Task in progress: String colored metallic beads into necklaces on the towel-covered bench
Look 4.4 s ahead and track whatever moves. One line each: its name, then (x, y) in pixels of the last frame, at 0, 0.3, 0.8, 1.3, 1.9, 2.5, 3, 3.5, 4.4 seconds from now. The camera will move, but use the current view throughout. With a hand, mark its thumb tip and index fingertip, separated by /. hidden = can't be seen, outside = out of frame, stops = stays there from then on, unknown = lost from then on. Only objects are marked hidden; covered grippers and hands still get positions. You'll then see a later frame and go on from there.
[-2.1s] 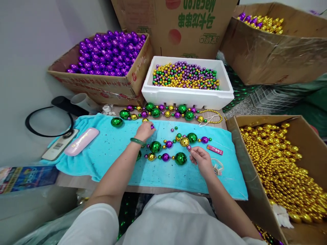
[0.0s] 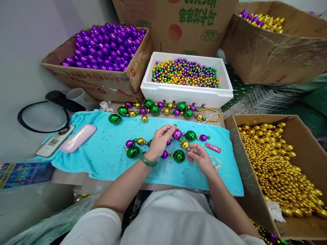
multicolored bead strand with threading wire: (165, 150) (168, 153) (168, 154) (164, 154) (157, 148) (160, 152) (160, 151) (159, 152) (157, 150)
large purple metallic bead: (177, 135) (191, 145) (190, 156) (203, 152) (191, 152) (191, 157) (191, 157) hidden hidden
small gold metallic bead: hidden hidden hidden hidden hidden hidden (164, 124) (162, 124) (187, 147)
left hand: (177, 129)/(178, 129) (194, 131)/(196, 133) (189, 114)/(191, 109) (182, 167)/(181, 152) (130, 158)/(123, 156) (163, 137)/(163, 137) (162, 125)/(165, 123) (161, 124)/(162, 121) (126, 117)/(119, 118)
right hand: (187, 153)/(189, 149) (195, 147)/(194, 142) (196, 143)/(196, 144) (217, 138)/(216, 139) (229, 145)/(230, 145) (202, 149)/(203, 150) (190, 152)/(191, 153) stops

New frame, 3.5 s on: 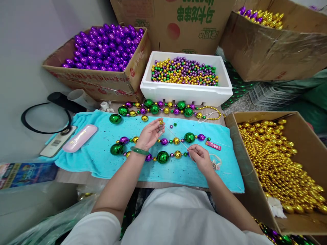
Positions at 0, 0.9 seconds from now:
small gold metallic bead: (161, 122) (186, 145)
left hand: (160, 123)/(162, 119) (126, 116)/(119, 118)

